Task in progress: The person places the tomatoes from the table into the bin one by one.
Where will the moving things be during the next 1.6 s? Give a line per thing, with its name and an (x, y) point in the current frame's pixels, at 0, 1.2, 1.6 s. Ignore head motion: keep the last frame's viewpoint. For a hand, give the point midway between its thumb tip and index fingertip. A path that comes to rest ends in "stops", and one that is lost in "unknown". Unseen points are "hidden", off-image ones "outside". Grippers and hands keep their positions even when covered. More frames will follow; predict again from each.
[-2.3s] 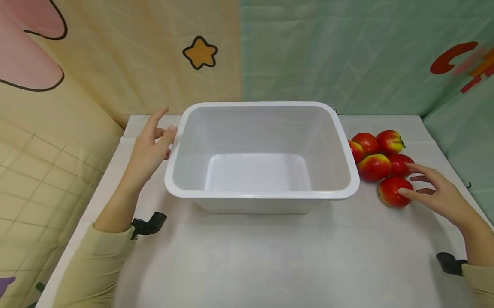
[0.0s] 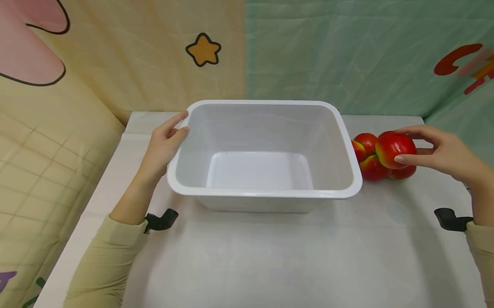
red and yellow tomato: (395, 151) (355, 101) (327, 96)
right hand: (398, 144) (358, 94) (332, 88)

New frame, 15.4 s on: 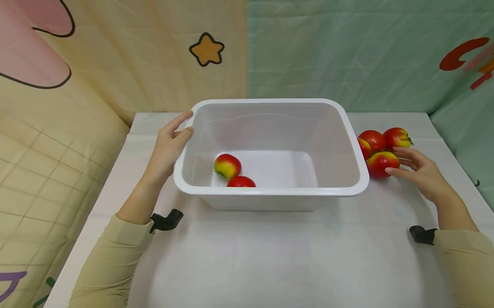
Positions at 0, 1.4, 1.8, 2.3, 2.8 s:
red and yellow tomato: (383, 164) (389, 149) (386, 135) (378, 110) (365, 92)
right hand: (391, 157) (395, 144) (394, 127) (385, 104) (374, 86)

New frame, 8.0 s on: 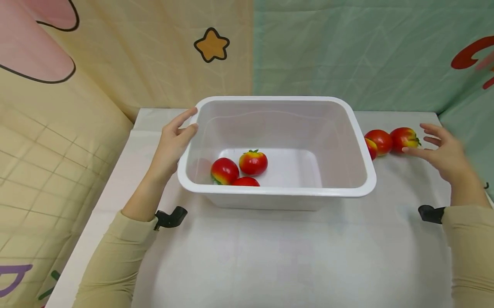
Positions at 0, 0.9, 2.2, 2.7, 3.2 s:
red and yellow tomato: (404, 140) (404, 141) (417, 132) (416, 113) (390, 94)
right hand: (412, 131) (414, 134) (426, 123) (424, 103) (402, 85)

